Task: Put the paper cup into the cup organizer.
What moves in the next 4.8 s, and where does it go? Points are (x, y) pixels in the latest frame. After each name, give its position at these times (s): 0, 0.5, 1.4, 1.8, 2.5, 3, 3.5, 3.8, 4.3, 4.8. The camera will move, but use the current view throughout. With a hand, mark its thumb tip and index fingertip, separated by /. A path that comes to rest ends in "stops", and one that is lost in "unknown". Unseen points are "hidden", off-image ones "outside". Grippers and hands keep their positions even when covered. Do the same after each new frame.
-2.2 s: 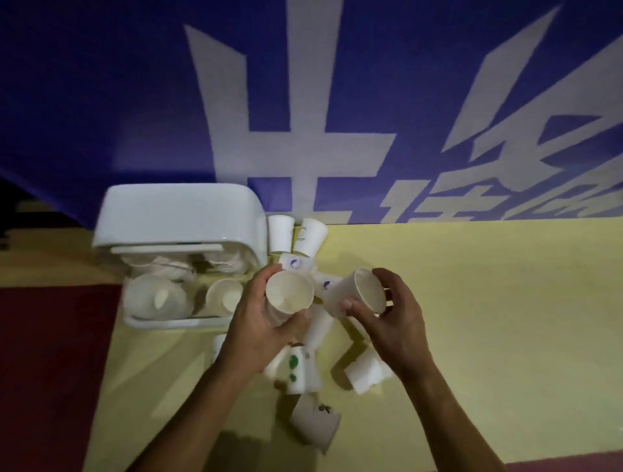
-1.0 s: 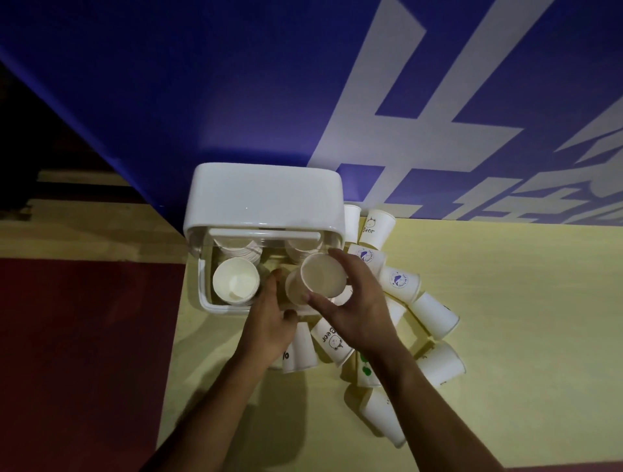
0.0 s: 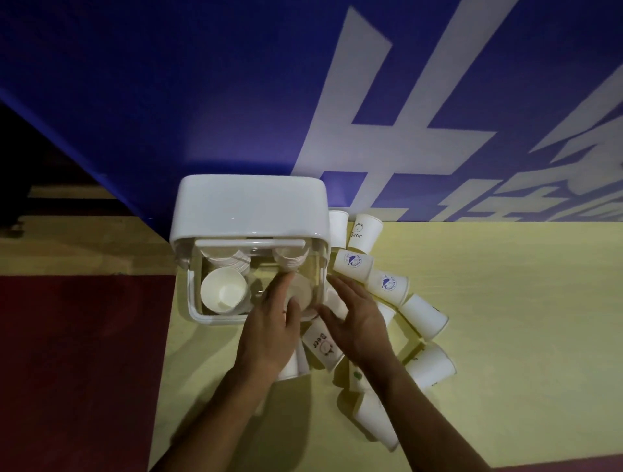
paper cup with Deer print: (364, 234) (362, 227) (389, 258) (362, 288) (268, 321) (265, 316) (302, 283) (297, 287) stops
paper cup with small dark print: (424, 316) (424, 316) (457, 288) (456, 279) (305, 285) (293, 287) hidden hidden hidden hidden
paper cup with black emblem: (337, 229) (337, 229) (337, 229) (337, 229) (337, 229) (337, 229) (337, 229) (337, 229) (337, 229) (331, 218)
left hand: (297, 297)/(294, 269) (392, 231)/(377, 207) (434, 270)/(404, 233) (391, 287)/(370, 258) (289, 344)/(257, 300) (288, 336)/(256, 292) (320, 304)/(295, 259) (312, 302)/(290, 261) (314, 310)/(288, 264) (382, 230)/(364, 207)
right hand: (317, 305)/(330, 275) (451, 304)/(456, 277) (445, 310)/(461, 275) (431, 301)/(449, 253) (293, 303)/(313, 259) (282, 308)/(299, 265) (318, 277)/(315, 255) (304, 289)/(309, 264) (315, 292)/(320, 268) (415, 284)/(417, 263)

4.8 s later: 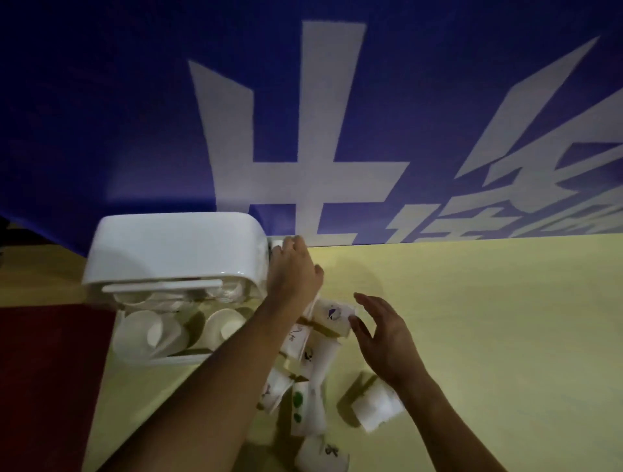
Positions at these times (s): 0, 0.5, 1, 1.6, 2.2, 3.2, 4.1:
paper cup with black emblem: (278, 248) (303, 260) (308, 296) (215, 365) (182, 371) (233, 327) (224, 323)
paper cup with blue logo: (333, 316) (337, 313) (377, 296) (266, 329) (229, 329) hidden hidden
left hand: (319, 262)/(302, 239) (319, 267)/(307, 245) (342, 315)/(312, 267) (225, 400)/(195, 346) (186, 407)/(160, 350) (239, 346)/(220, 299) (309, 307)/(315, 280)
right hand: (351, 319)/(354, 295) (351, 333)/(360, 295) (372, 311)/(386, 271) (245, 356)/(270, 303) (207, 353)/(231, 311) (236, 333)/(241, 304) (338, 347)/(361, 327)

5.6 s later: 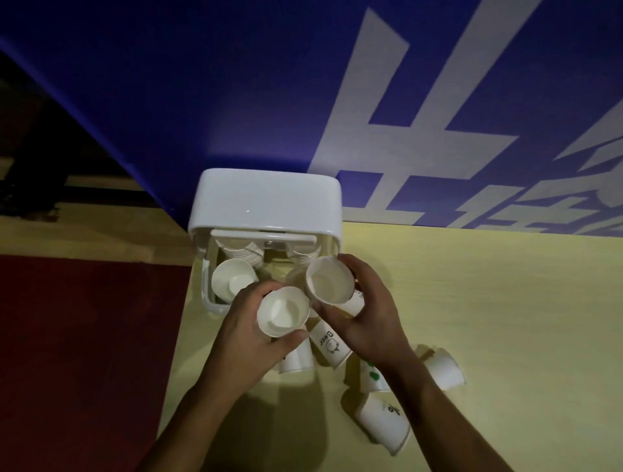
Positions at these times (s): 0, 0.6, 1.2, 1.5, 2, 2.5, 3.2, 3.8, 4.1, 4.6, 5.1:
paper cup with blue logo: (283, 312) (258, 317) (304, 281) (302, 286) (300, 287) (296, 283) (296, 283) (296, 283) (296, 283) hidden hidden
paper cup with dark round logo: (329, 280) (299, 287) hidden hidden hidden hidden hidden hidden hidden hidden hidden
paper cup with faint print: (443, 370) (443, 370) (443, 370) (443, 370) (443, 370) (443, 370) (441, 365) (353, 403) (333, 378) (248, 309) (241, 295)
paper cup with percent sign: (384, 423) (384, 423) (384, 423) (384, 423) (384, 423) (384, 423) (384, 423) (403, 415) (420, 371) (319, 286) (299, 284)
left hand: (307, 335)/(283, 288) (279, 337)/(255, 292) (320, 301)/(301, 254) (314, 304)/(298, 258) (321, 309)/(299, 262) (428, 376)/(426, 333) (463, 396)/(438, 335) (375, 419)/(341, 370) (362, 400)/(323, 351) (270, 332)/(236, 285) (260, 316)/(229, 273)
right hand: (315, 305)/(337, 259) (291, 305)/(311, 268) (324, 278)/(319, 257) (317, 286)/(312, 267) (334, 289)/(336, 270) (472, 371)/(470, 353) (435, 463)/(440, 406) (395, 450)/(420, 396) (414, 399)/(423, 343) (300, 305)/(329, 264) (276, 301)/(306, 264)

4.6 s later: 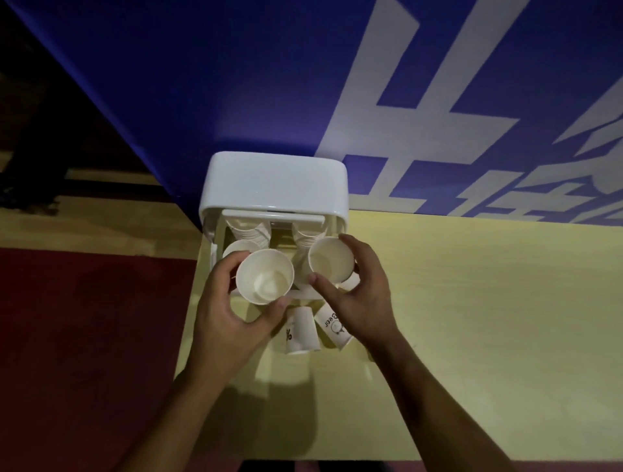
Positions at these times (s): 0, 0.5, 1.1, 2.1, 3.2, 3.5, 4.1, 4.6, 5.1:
paper cup with faint print: (264, 277) (256, 265) (311, 252) (309, 261) (309, 261) (309, 261) hidden hidden hidden
paper cup with percent sign: (328, 261) (308, 263) hidden hidden hidden hidden hidden hidden hidden
paper cup with black lettering: (349, 281) (349, 281) (349, 281) (348, 279) (340, 288) (296, 300) (255, 290) (283, 260) (308, 264)
paper cup with green print: (377, 350) (377, 350) (377, 350) (377, 350) (396, 323) (382, 289) (308, 263) hidden hidden
left hand: (285, 298)/(252, 255) (275, 284)/(244, 245) (326, 273)/(297, 227) (356, 284)/(344, 249) (372, 308)/(354, 263) (321, 326)/(299, 273) (273, 309)/(244, 262) (301, 278)/(270, 231) (321, 278)/(300, 234)
right hand: (312, 276)/(339, 239) (287, 276)/(314, 243) (332, 251)/(332, 226) (370, 276)/(368, 264) (383, 350)/(416, 319) (369, 308)/(400, 267) (292, 278)/(314, 242) (321, 253)/(321, 232) (322, 265)/(323, 245)

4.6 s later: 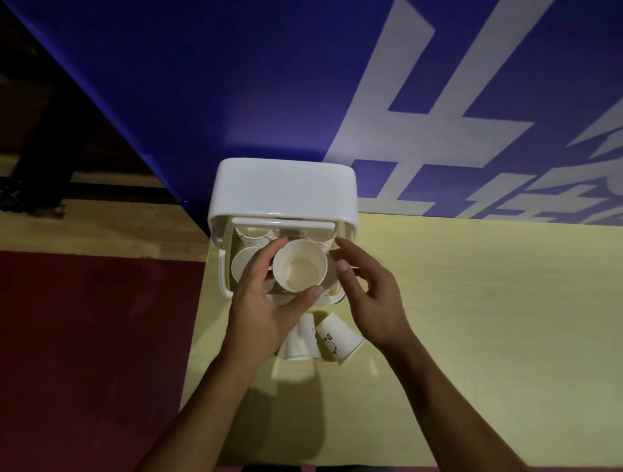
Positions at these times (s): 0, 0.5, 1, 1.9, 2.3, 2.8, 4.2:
paper cup with black lettering: (299, 268) (322, 270) (321, 271) (321, 271) (321, 271) hidden hidden
paper cup with percent sign: (301, 338) (301, 338) (301, 338) (304, 347) (278, 335) (327, 264) hidden
paper cup with Deer print: (340, 338) (340, 338) (340, 338) (338, 339) (350, 338) (383, 311) (324, 266)
left hand: (319, 288)/(286, 240) (336, 285)/(314, 240) (329, 307)/(305, 265) (307, 374)/(310, 326) (301, 365)/(273, 309) (343, 288)/(316, 231) (305, 265)/(320, 239)
right hand: (339, 262)/(337, 239) (337, 271)/(338, 251) (359, 281)/(361, 261) (325, 372)/(361, 345) (335, 357)/(371, 325) (369, 328)/(399, 291) (311, 283)/(331, 244)

